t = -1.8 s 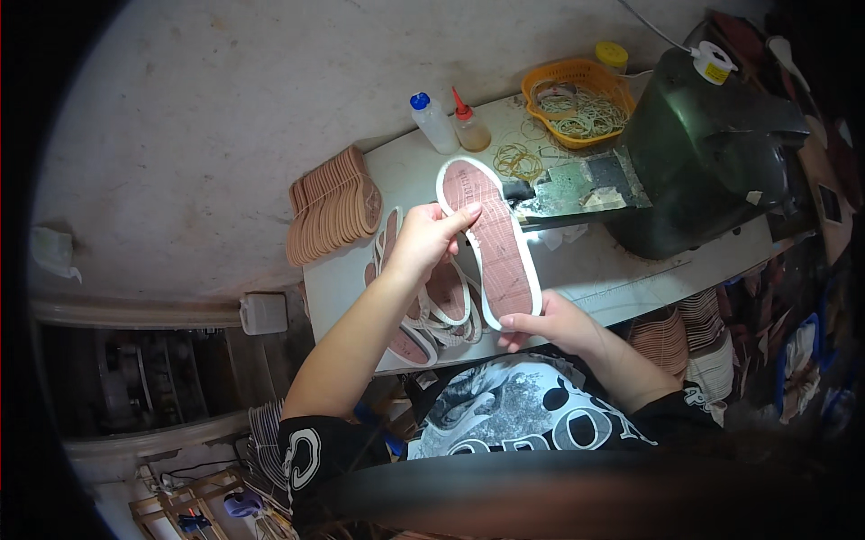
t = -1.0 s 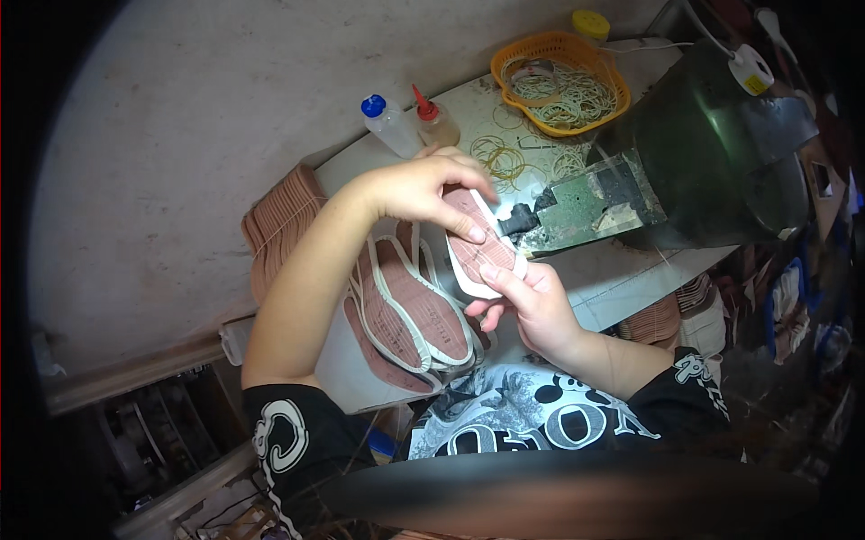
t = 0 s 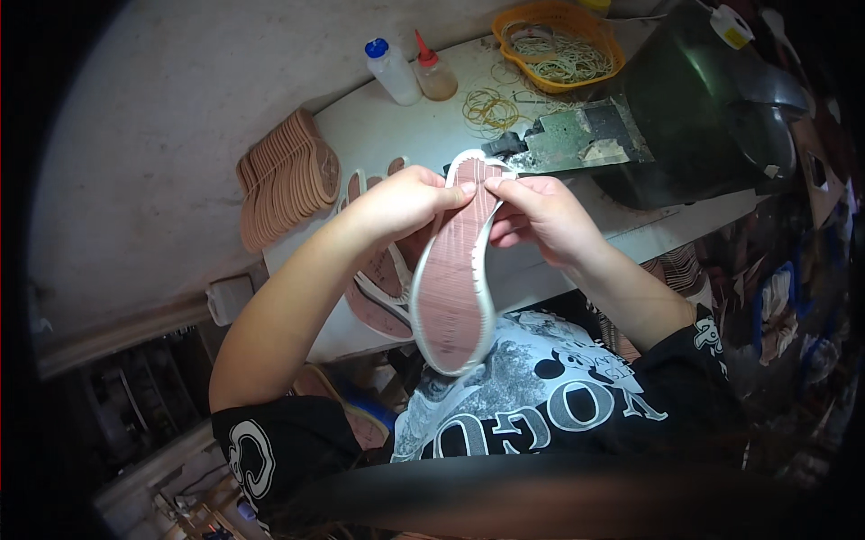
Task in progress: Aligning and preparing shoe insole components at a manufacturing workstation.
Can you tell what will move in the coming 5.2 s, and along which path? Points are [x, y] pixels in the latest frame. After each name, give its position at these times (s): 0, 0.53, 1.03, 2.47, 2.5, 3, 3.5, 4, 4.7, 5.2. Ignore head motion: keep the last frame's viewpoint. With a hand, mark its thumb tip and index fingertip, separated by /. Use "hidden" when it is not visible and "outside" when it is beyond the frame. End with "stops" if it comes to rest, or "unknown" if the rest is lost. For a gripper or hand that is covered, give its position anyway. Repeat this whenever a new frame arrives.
pink insole with white edging: [457, 263] [499, 212] [385, 233] [364, 245] stops
pink insole with white edging: [373, 310] [373, 310] [373, 310] [415, 232] [414, 234] [479, 223] [447, 201] [472, 191] [456, 180] [433, 166]
left hand: [474, 190]/[467, 218] [468, 165]/[443, 213] [309, 187]/[351, 193] [380, 253]/[373, 221] [411, 245]/[400, 212] [487, 234]/[476, 195] [450, 155]/[434, 144] [459, 138]/[430, 144] [433, 111]/[420, 135] [453, 175]/[442, 148]
right hand: [493, 181]/[480, 205] [534, 255]/[523, 251] [434, 286]/[421, 269] [464, 304]/[448, 251] [456, 300]/[444, 238] [511, 266]/[502, 274] [480, 244]/[477, 246] [494, 210]/[484, 215] [480, 232]/[463, 241] [478, 192]/[455, 211]

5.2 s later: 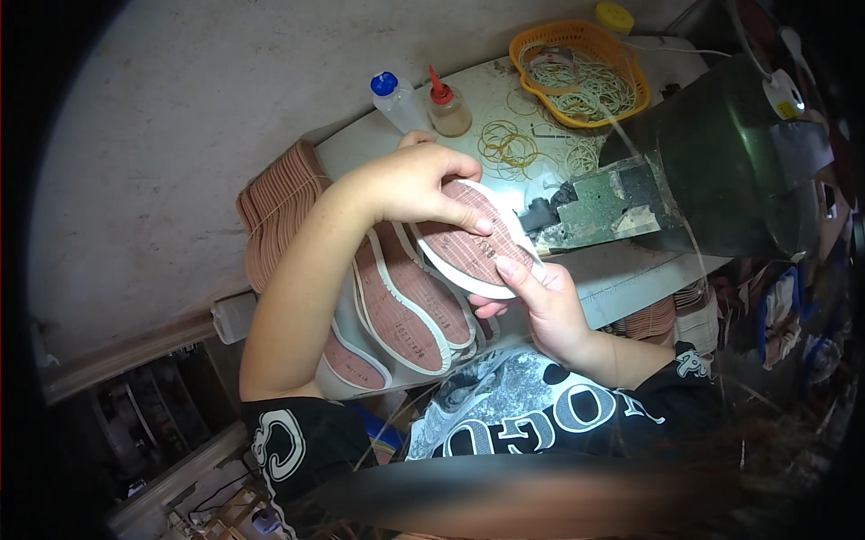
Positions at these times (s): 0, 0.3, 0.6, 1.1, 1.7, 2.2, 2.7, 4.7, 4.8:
pink insole with white edging: [457, 229] [444, 237] [433, 277] [498, 313] [513, 284] [505, 255] [481, 219] [508, 260] [479, 269]
left hand: [477, 236]/[462, 200] [473, 232]/[447, 215] [474, 251]/[450, 244] [499, 242]/[487, 267] [496, 251]/[480, 262] [472, 194]/[449, 227] [485, 235]/[492, 188] [479, 179]/[457, 220] [459, 174]/[456, 211]
right hand: [506, 262]/[480, 276] [505, 254]/[478, 263] [503, 257]/[480, 267] [510, 296]/[496, 287] [534, 317]/[525, 308] [527, 316]/[513, 317] [507, 265]/[493, 276] [532, 283]/[517, 278] [496, 304]/[483, 297]

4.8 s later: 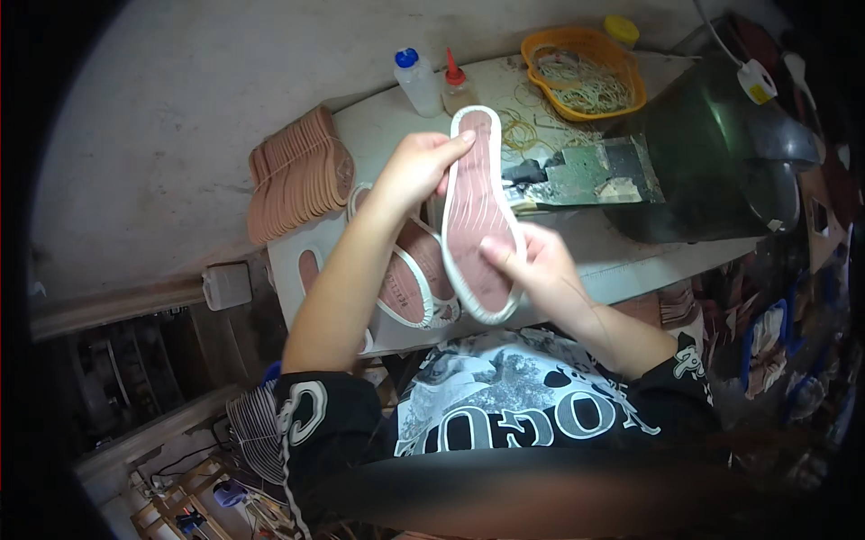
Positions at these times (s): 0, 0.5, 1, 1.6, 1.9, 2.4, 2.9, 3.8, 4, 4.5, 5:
pink insole with white edging: [477, 216] [374, 259] [386, 282] stops
pink insole with white edging: [312, 279] [334, 301] [363, 292] [476, 245] [469, 241] [506, 215] [502, 192] [465, 166] [465, 168] [462, 174] [415, 210]
left hand: [470, 136]/[463, 169] [346, 299]/[315, 308] [376, 282]/[375, 254] [479, 246]/[473, 225] [480, 205]/[447, 178] [493, 154]/[463, 148] [493, 139]/[463, 135] [483, 188]/[473, 171] [487, 191]/[479, 176] [483, 196]/[473, 182] [459, 249]/[434, 212]
right hand: [488, 247]/[477, 244] [395, 276]/[399, 237] [430, 324]/[426, 295] [497, 277]/[503, 293] [485, 268]/[480, 275] [518, 248]/[508, 254] [503, 270]/[488, 271] [498, 215]/[471, 223] [500, 215]/[474, 219] [493, 233]/[473, 236] [496, 252]/[504, 240]

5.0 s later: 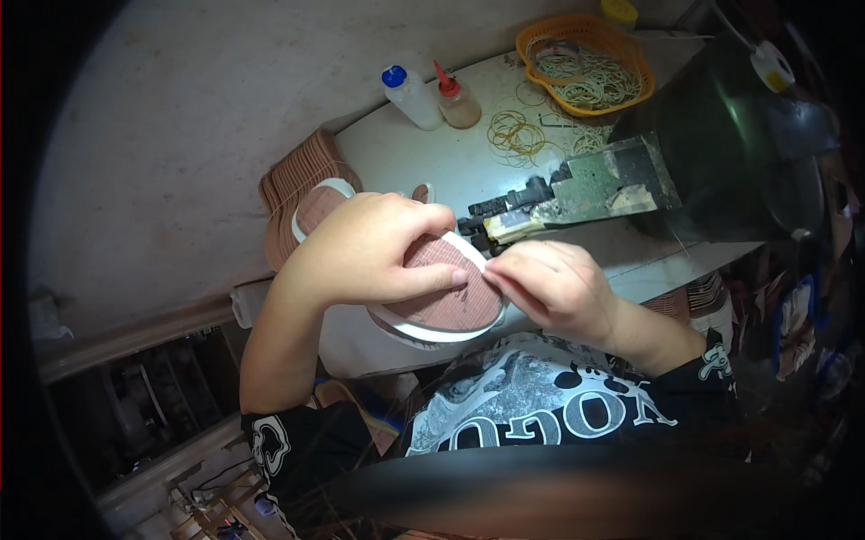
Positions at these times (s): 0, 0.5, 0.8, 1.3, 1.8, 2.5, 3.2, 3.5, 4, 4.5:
pink insole with white edging: [406, 262] [422, 289] [428, 271] [471, 224] [452, 213] [437, 222] [440, 266] [493, 290] [519, 271] [511, 249]
left hand: [458, 288]/[430, 250] [485, 306]/[455, 269] [484, 298]/[467, 256] [486, 224]/[480, 194] [478, 204]/[461, 184] [471, 205]/[452, 194] [475, 223]/[453, 226] [493, 234]/[490, 260] [502, 247]/[493, 261] [479, 210]/[470, 231]
right hand: [497, 284]/[504, 272] [521, 293]/[519, 283] [525, 285]/[512, 264] [496, 275]/[479, 273] [500, 246]/[478, 246] [505, 229]/[479, 232] [512, 212]/[491, 226] [510, 237]/[497, 237] [521, 242]/[511, 238] [538, 327]/[536, 331]

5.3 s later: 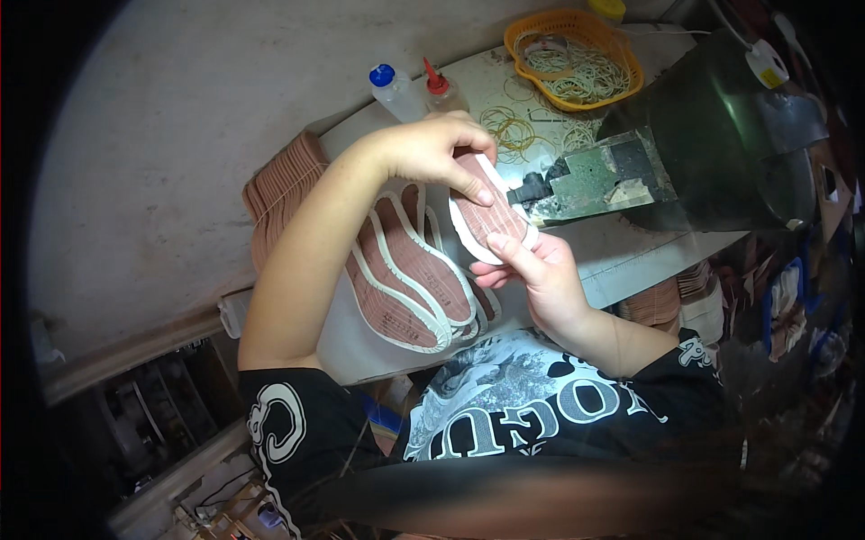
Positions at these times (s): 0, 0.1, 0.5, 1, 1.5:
pink insole with white edging: [478, 196] [473, 198] [456, 217] [455, 295] [536, 283]
left hand: [483, 200]/[489, 164] [480, 203]/[471, 176] [475, 212]/[460, 195] [493, 233]/[473, 249] [492, 222]/[483, 269]
right hand: [500, 236]/[482, 243] [500, 236]/[481, 247] [507, 230]/[486, 245] [515, 221]/[497, 238] [554, 303]/[535, 295]

